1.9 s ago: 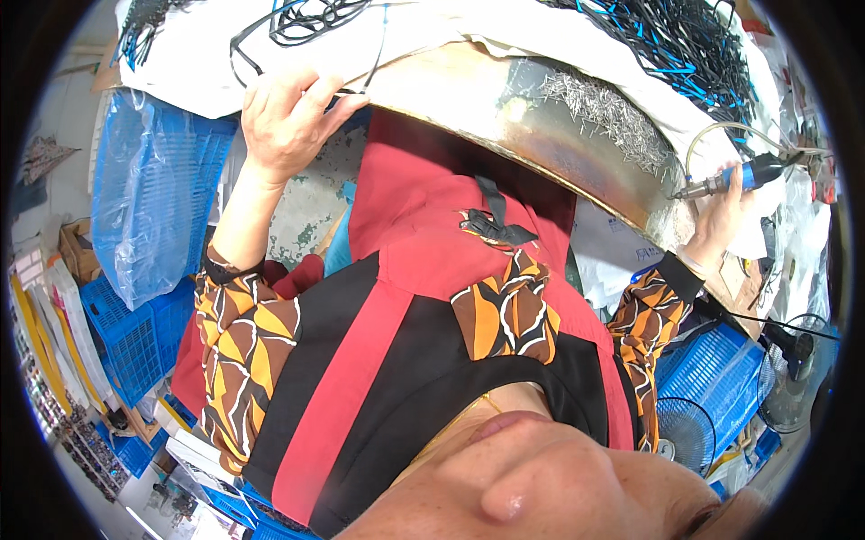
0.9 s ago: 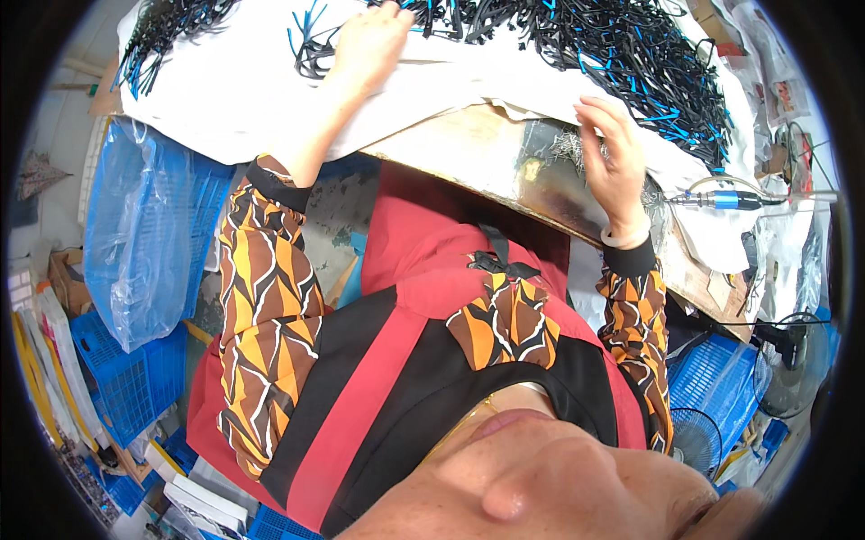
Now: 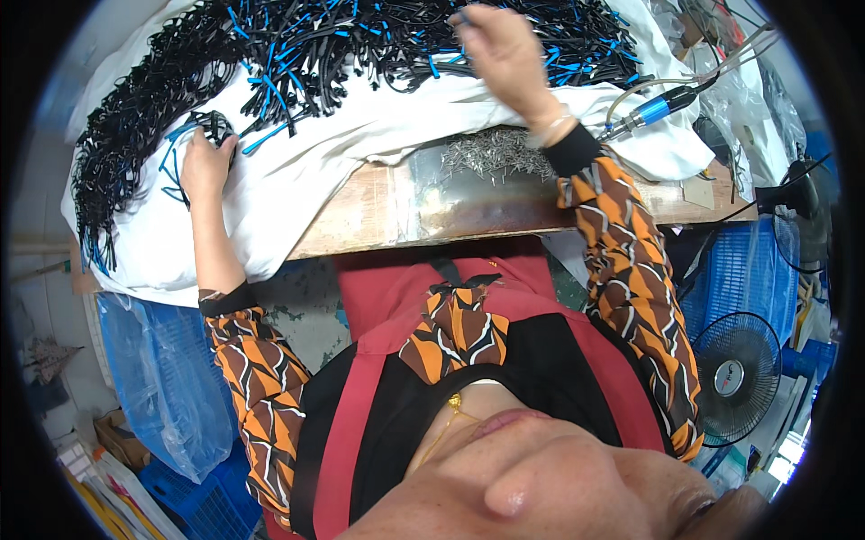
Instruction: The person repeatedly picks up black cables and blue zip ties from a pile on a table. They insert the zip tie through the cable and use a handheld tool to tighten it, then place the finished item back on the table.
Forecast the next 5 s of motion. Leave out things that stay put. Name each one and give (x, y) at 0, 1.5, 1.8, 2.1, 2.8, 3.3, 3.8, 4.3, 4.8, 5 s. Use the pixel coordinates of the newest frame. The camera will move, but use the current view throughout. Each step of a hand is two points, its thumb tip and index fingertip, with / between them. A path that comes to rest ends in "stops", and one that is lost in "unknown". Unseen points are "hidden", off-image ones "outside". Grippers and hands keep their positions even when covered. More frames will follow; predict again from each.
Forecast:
black glasses frame: hidden hidden hidden hidden hidden (456, 198) (472, 268) (482, 265) (470, 224) (479, 231)
blue and black glasses arm: hidden (549, 137) (524, 162) (525, 161) (523, 165) (581, 184) (537, 183) (529, 184) (445, 211) (475, 214)
blue and black glasses arm: hidden (556, 168) (544, 149) (547, 139) (541, 141) (592, 169) (564, 172) (555, 162) (566, 184) (575, 175)
right hand: (457, 30)/(454, 14) (521, 181)/(512, 184) (512, 172)/(512, 170) (511, 168)/(509, 162) (509, 170)/(511, 169) (536, 181)/(535, 171) (509, 198)/(513, 184) (505, 201)/(508, 191) (538, 157)/(532, 149) (540, 164)/(542, 155)

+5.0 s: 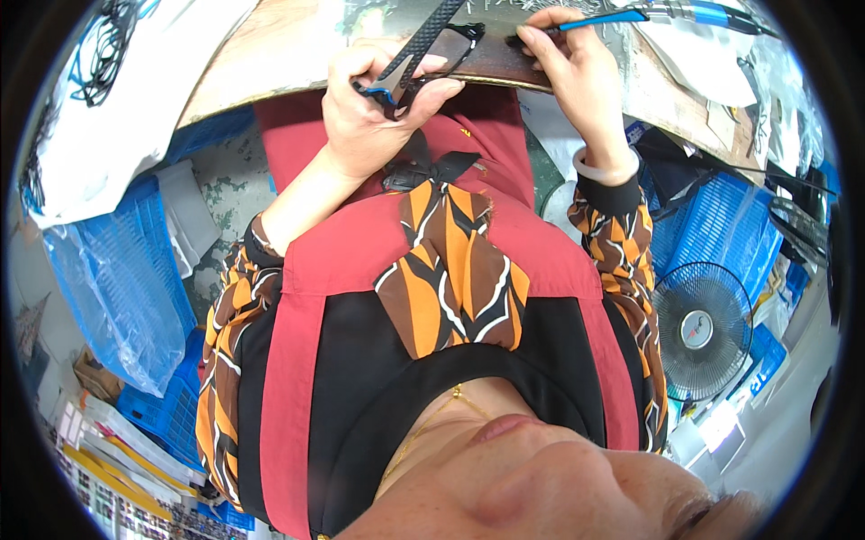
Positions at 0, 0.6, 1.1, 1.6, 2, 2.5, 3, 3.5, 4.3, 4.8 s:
blue and black electric screwdriver: (708, 15) (708, 15) (698, 6) outside (673, 9) (651, 5) (654, 40) (619, 35) outside outside
black glasses frame: (426, 67) (433, 77) (283, 30) (347, 18) (404, 143) (418, 143) (431, 137) (417, 141) (382, 107) (383, 103)
blue and black glasses arm: (422, 43) (496, 61) outside outside (226, 161) (264, 130) (263, 121) (255, 110) (474, 220) (474, 218)
blue and black glasses arm: (584, 23) (511, 1) outside outside outside (435, 4) (420, 7) (411, 7) (526, 88) (524, 90)
left hand: (451, 89)/(384, 58) (453, 94)/(403, 86) (227, 27)/outside outside (448, 62)/(468, 98) (465, 78)/(485, 109) (464, 69)/(487, 100) (461, 68)/(483, 94) (413, 108)/(421, 92) (420, 109)/(418, 94)
right hand: outside outside (467, 16)/outside outside outside outside (656, 15)/outside outside outside outside

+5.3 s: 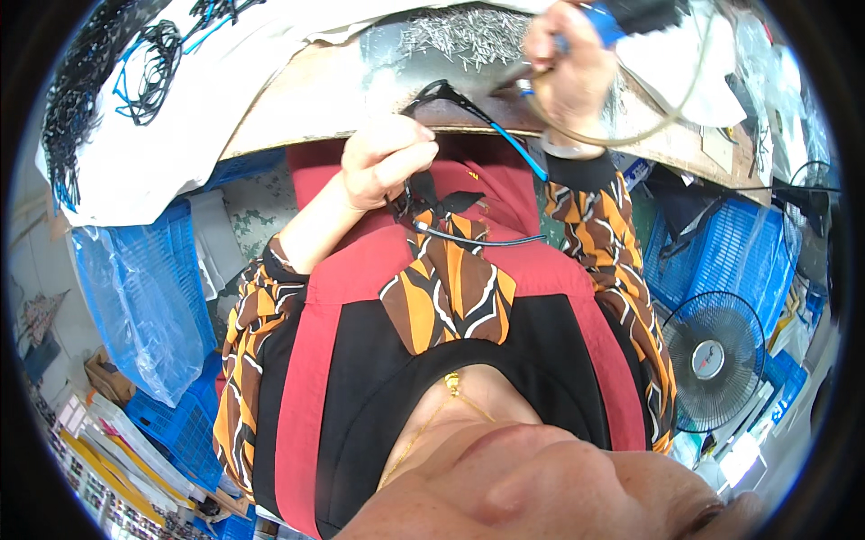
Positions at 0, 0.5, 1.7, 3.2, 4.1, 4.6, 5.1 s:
blue and black electric screwdriver: (599, 24) (707, 37) stops
black glasses frame: (403, 151) (254, 67) stops
blue and black glasses arm: (503, 131) (189, 55) stops
black glasses frame: hidden hidden hidden (399, 130) (416, 155) stops
blue and black glasses arm: hidden hidden hidden (399, 97) (445, 47) (430, 58) (414, 53)
blue and black glasses arm: hidden hidden hidden (459, 34) (496, 39) (470, 38) (450, 15)
left hand: (422, 160)/(421, 154) (336, 5)/outside outside (408, 28)/(451, 30) (439, 78)/(469, 116) (451, 85)/(469, 123) (448, 84)/(466, 117)
right hand: outside outside outside (433, 92)/(431, 59) (455, 75)/(477, 53) (451, 76)/(466, 54) (439, 73)/(447, 50)

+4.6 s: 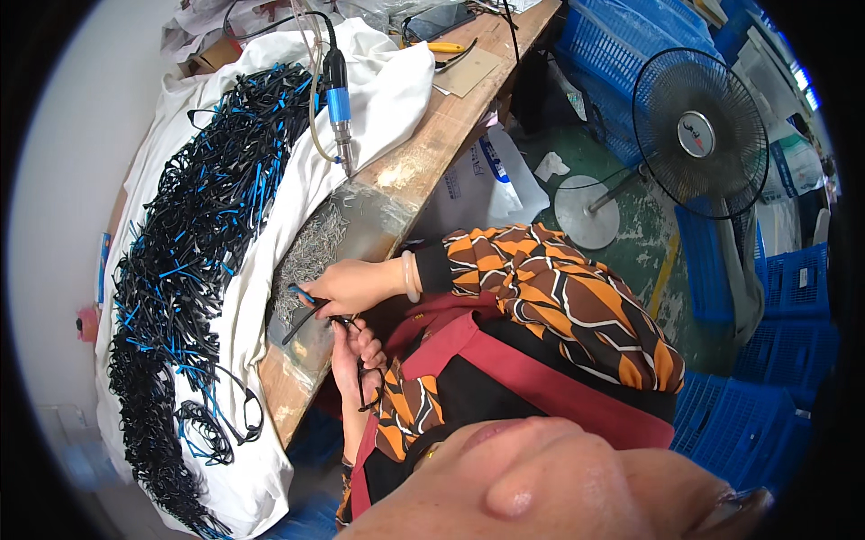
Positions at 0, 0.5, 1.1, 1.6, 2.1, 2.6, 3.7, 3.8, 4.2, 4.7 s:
blue and black electric screwdriver: (338, 104) (338, 104) (338, 104) (338, 104) (338, 104) (338, 104) (352, 94) (348, 93) (308, 202) (297, 219)
black glasses frame: (361, 364) (360, 366) (361, 367) (360, 363) (300, 355) (331, 347) (286, 374) (290, 372) (378, 369) (372, 370)
blue and black glasses arm: (301, 324) (297, 327) (299, 328) (298, 328) (242, 371) (315, 312) (316, 290) (318, 300) (324, 414) (309, 423)
blue and black glasses arm: (303, 294) (286, 293) (289, 297) (290, 296) (336, 257) (319, 246) hidden hidden (306, 298) (295, 323)
left hand: (330, 318)/(359, 323) (329, 318)/(355, 321) (328, 316)/(356, 321) (325, 317)/(355, 323) (298, 360)/(281, 376) (349, 345)/(328, 365) (233, 381)/(230, 339) (237, 370)/(233, 335) (353, 321)/(376, 321) (343, 327)/(368, 326)
right hand: (319, 320)/(312, 301) (316, 322)/(308, 307) (317, 323)/(305, 307) (316, 324)/(310, 305) (322, 283)/(327, 277) (319, 289)/(318, 273) (335, 111)/(350, 74) (330, 110)/(342, 77) (297, 192)/(298, 184) (282, 200)/(282, 196)

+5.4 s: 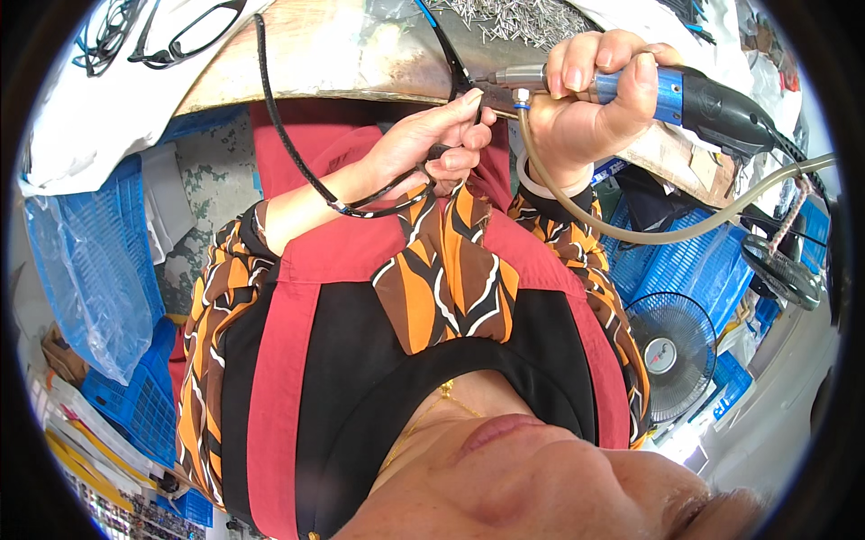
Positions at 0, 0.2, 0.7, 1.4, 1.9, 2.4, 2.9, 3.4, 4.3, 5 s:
blue and black electric screwdriver: (651, 93) (645, 92) (654, 34) (652, 14) (639, 9) (633, 4) outside (650, 30) (703, 72) (703, 72)
black glasses frame: (430, 159) (428, 156) (410, 139) (383, 122) (380, 121) (379, 124) (380, 127) (326, 109) outside outside
blue and black glasses arm: (276, 119) (272, 117) (304, 242) (463, 237) (464, 236) (466, 238) (476, 231) (368, 163) hidden hidden
blue and black glasses arm: (432, 23) (433, 23) outside (522, 117) (525, 117) (522, 115) (517, 125) (457, 65) hidden hidden
left hand: (472, 86)/(492, 119) (466, 88)/(486, 123) (411, 48)/(443, 68) (420, 114)/(418, 100) (419, 114)/(416, 104) (421, 122)/(420, 113) (417, 121)/(410, 118) (381, 139)/(336, 61) outside outside
right hand: (657, 71)/(667, 56) (635, 61)/(649, 52) outside outside outside outside outside (623, 19)/(609, 9) outside outside

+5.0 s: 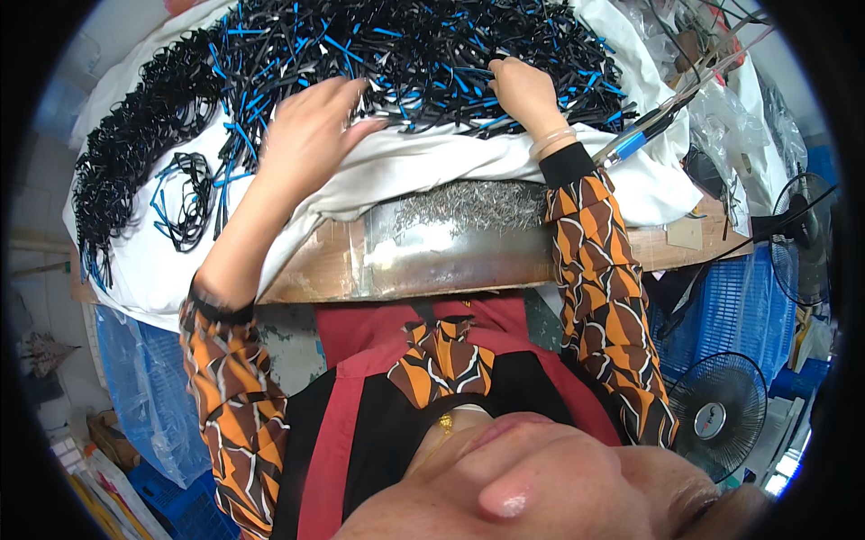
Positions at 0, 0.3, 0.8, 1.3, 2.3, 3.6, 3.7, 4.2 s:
black glasses frame: hidden hidden hidden (407, 292) (422, 288) (407, 287) (375, 280) (435, 314)
blue and black glasses arm: hidden (508, 34) (510, 233) (480, 238) (486, 337) (471, 233) (438, 242) (456, 283)
blue and black glasses arm: hidden hidden (548, 193) (476, 242) (527, 262) (506, 227) (537, 246) (502, 222)
left hand: (370, 123)/(353, 87) (435, 28)/(428, 25) outside (402, 303)/(392, 296) (439, 304)/(412, 279) (411, 291)/(383, 286) (354, 282)/(349, 253) (431, 259)/(469, 292)
right hand: (498, 78)/(497, 74) (505, 43)/(504, 23) (513, 192)/(508, 171) (467, 235)/(466, 219) (512, 285)/(495, 299) (464, 239)/(469, 229) (505, 241)/(491, 232) (468, 221)/(474, 220)

